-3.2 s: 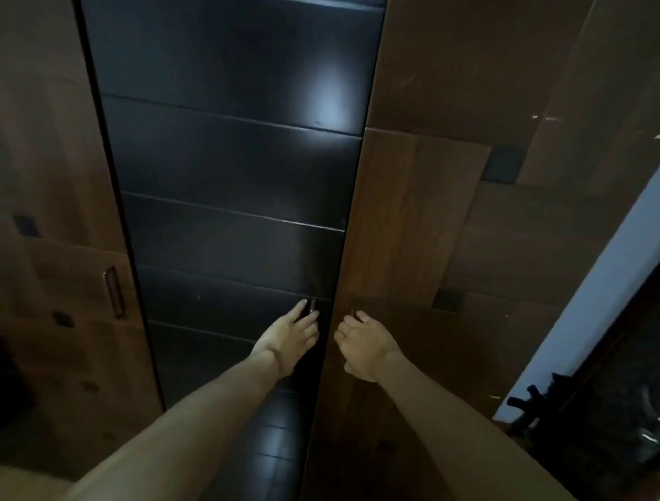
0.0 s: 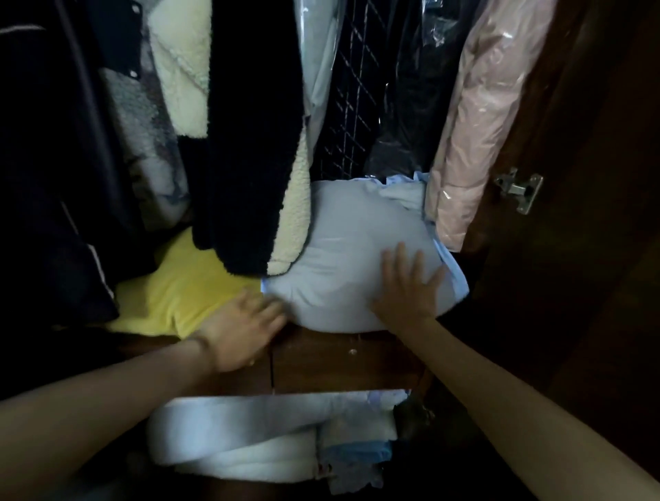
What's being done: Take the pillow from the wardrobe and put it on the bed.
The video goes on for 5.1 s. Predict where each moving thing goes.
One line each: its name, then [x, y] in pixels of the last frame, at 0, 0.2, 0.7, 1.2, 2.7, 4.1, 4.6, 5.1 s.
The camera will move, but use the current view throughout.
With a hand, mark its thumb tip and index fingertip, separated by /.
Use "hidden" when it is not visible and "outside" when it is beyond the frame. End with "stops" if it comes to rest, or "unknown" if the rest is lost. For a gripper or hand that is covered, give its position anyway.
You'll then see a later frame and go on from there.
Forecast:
woven beige pillow with blue trim: [361, 256] [369, 255] [363, 257] [366, 280] [368, 347] [370, 384] outside hidden
left hand: [266, 343]/[280, 306] [354, 255]/[349, 211] [367, 225]/[337, 183] [357, 248]/[345, 229] [377, 294]/[389, 261] [414, 343]/[392, 290] unknown
right hand: [368, 293]/[391, 249] [339, 262]/[373, 220] [336, 260]/[374, 217] [366, 228]/[371, 167] [334, 369]/[402, 373] [366, 441]/[401, 424] outside/[211, 410] unknown

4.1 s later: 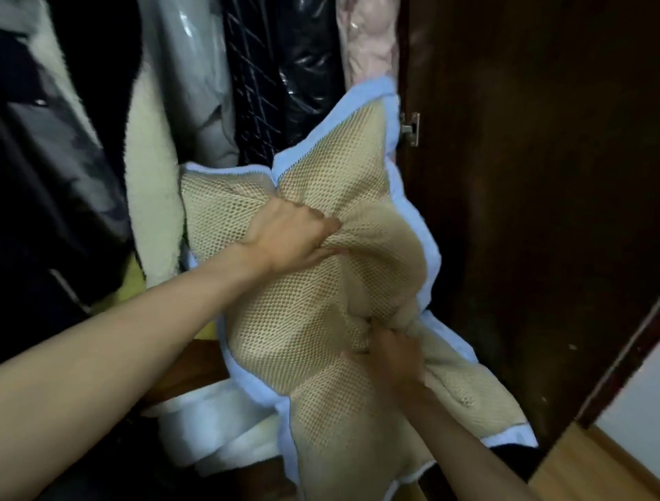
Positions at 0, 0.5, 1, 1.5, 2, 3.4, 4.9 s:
woven beige pillow with blue trim: [330, 300] outside hidden hidden hidden hidden hidden
left hand: [347, 251]/[326, 223] outside unknown
right hand: [341, 345]/[365, 328] [153, 443]/[209, 332] unknown

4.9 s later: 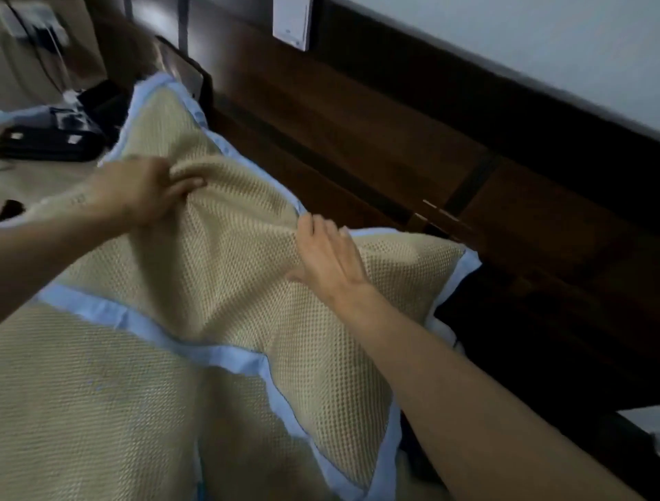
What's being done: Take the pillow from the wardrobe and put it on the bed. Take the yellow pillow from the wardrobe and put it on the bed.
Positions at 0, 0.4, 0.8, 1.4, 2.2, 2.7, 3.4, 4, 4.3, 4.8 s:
woven beige pillow with blue trim: [253, 274] [257, 281] [255, 266] [265, 264] [275, 279] [244, 350] stops
left hand: [202, 179]/[166, 187] [244, 252]/[239, 230] [218, 207]/[220, 187] [269, 218]/[275, 209] [197, 241]/[165, 258] [412, 419]/[407, 329] unknown
right hand: [289, 273]/[304, 220] [287, 301]/[317, 272] [304, 272]/[332, 251] [316, 256]/[337, 239] [348, 277]/[374, 261] outside/[457, 463] unknown

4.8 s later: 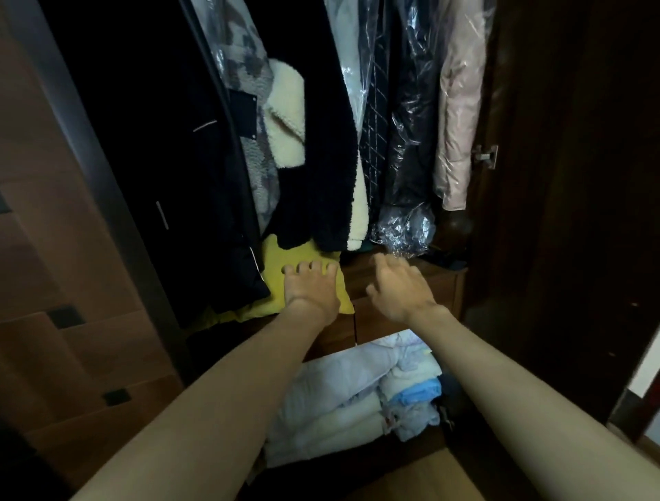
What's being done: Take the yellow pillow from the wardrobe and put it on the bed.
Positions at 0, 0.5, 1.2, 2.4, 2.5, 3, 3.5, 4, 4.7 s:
yellow pillow: [294, 277] [298, 271] [303, 288] [332, 326] [320, 334] [304, 382] [296, 493] hidden hidden
left hand: [333, 293]/[328, 263] [316, 288]/[305, 273] [302, 261]/[287, 253] [329, 298]/[303, 294] [323, 302]/[296, 301] [322, 326]/[287, 320] [310, 422]/[287, 403] unknown
right hand: [370, 285]/[375, 264] [332, 284]/[341, 265] [325, 284]/[333, 269] [340, 298]/[356, 286] [333, 302]/[348, 289] [332, 326]/[330, 288] [342, 404]/[299, 344] unknown

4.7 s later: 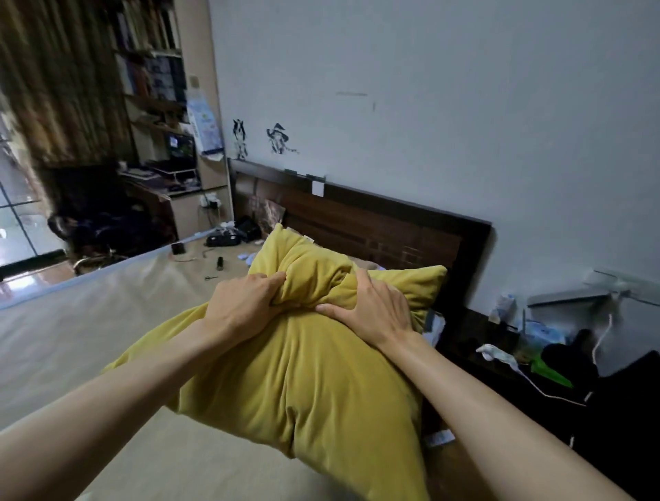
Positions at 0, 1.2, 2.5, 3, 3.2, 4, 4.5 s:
yellow pillow: [309, 351] [380, 216] [326, 224] [326, 206] [327, 207] [338, 220] [339, 221]
left hand: [302, 303]/[276, 291] [376, 199]/[363, 197] [322, 210]/[321, 214] [312, 217]/[308, 218] [311, 217]/[308, 215] [328, 226]/[320, 223] [326, 216]/[321, 211]
right hand: [318, 305]/[358, 271] [383, 197]/[401, 190] [330, 216]/[340, 230] [323, 188]/[331, 189] [324, 187]/[331, 188] [339, 214]/[336, 205] [340, 210]/[342, 199]

